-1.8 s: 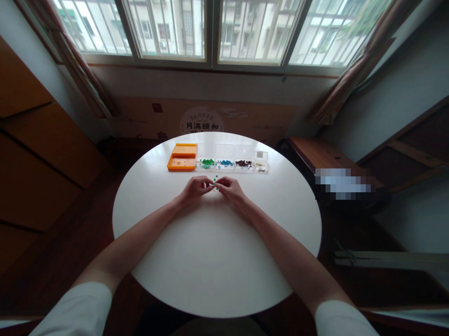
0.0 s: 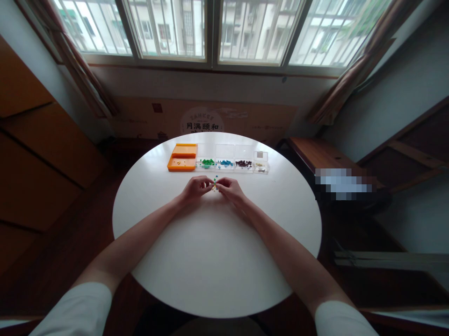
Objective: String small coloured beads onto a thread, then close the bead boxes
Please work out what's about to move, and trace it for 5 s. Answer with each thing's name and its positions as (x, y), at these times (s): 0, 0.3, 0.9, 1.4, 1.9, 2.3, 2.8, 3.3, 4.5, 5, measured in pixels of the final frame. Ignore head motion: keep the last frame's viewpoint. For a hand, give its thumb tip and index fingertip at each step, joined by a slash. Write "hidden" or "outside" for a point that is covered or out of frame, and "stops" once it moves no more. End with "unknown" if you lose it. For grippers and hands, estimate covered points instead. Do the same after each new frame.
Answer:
thin beading thread: (213, 185) (213, 185) (212, 185) (208, 175) stops
small green bead: (215, 184) (215, 184) (215, 185) (218, 170) (216, 164) hidden hidden hidden hidden hidden
left hand: (213, 186)/(213, 185) (213, 186)/(213, 185) (213, 186)/(213, 185) (208, 177)/(208, 178) (207, 175)/(206, 178) stops
right hand: (215, 185)/(216, 185) (215, 185)/(215, 185) (215, 185)/(216, 185) (217, 171)/(218, 172) (218, 168)/(215, 167) (211, 183)/(208, 178) (215, 181)/(213, 182) (213, 183)/(212, 183) (211, 184)/(208, 178) (214, 183)/(212, 184)

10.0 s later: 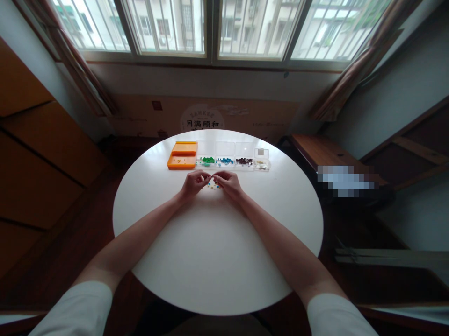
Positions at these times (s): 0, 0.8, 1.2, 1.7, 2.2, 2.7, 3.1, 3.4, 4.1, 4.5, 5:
small dark brown bead: (213, 175) (212, 175) (212, 176) (212, 176) (213, 176) (213, 176) (241, 160) hidden hidden hidden hidden
right hand: (214, 176)/(214, 177) (214, 177)/(213, 178) (214, 178)/(213, 178) (214, 177)/(213, 177) (214, 177)/(213, 176) (213, 178)/(214, 177) (242, 155)/(244, 155) (233, 168)/(233, 162) (225, 181)/(222, 181) (218, 180)/(218, 182) (216, 183)/(215, 184)

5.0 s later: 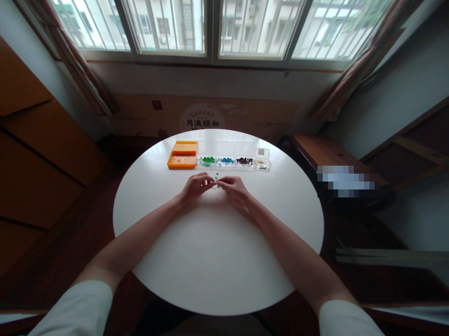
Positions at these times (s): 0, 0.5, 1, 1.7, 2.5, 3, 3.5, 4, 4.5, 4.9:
small pale bead: (217, 182) (217, 182) (217, 182) (217, 182) (217, 182) (217, 182) (217, 182) (217, 182) (242, 162) (264, 156)
right hand: (217, 183)/(216, 184) (217, 183)/(215, 183) (217, 183)/(215, 184) (217, 183)/(216, 184) (218, 182)/(216, 184) (217, 183)/(216, 184) (218, 182)/(216, 184) (217, 182)/(217, 184) (242, 162)/(241, 164) (265, 158)/(263, 157)

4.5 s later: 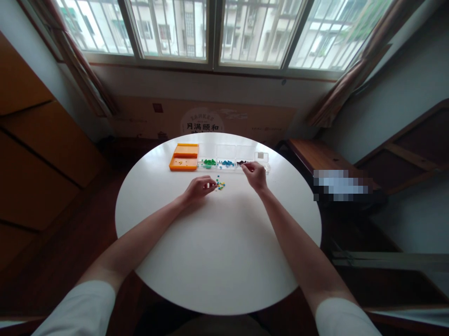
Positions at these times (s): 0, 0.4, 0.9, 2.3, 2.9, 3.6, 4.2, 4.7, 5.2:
thin beading thread: (216, 185) (217, 185) (204, 172) (215, 185) stops
small pale bead: (242, 165) (263, 160) hidden hidden hidden hidden hidden hidden hidden
left hand: (216, 187)/(216, 187) (216, 186)/(216, 187) (205, 171)/(204, 173) (217, 187)/(216, 186) stops
right hand: (242, 165)/(242, 167) (264, 162)/(262, 161) (219, 178)/(215, 178) (217, 184)/(217, 183) stops

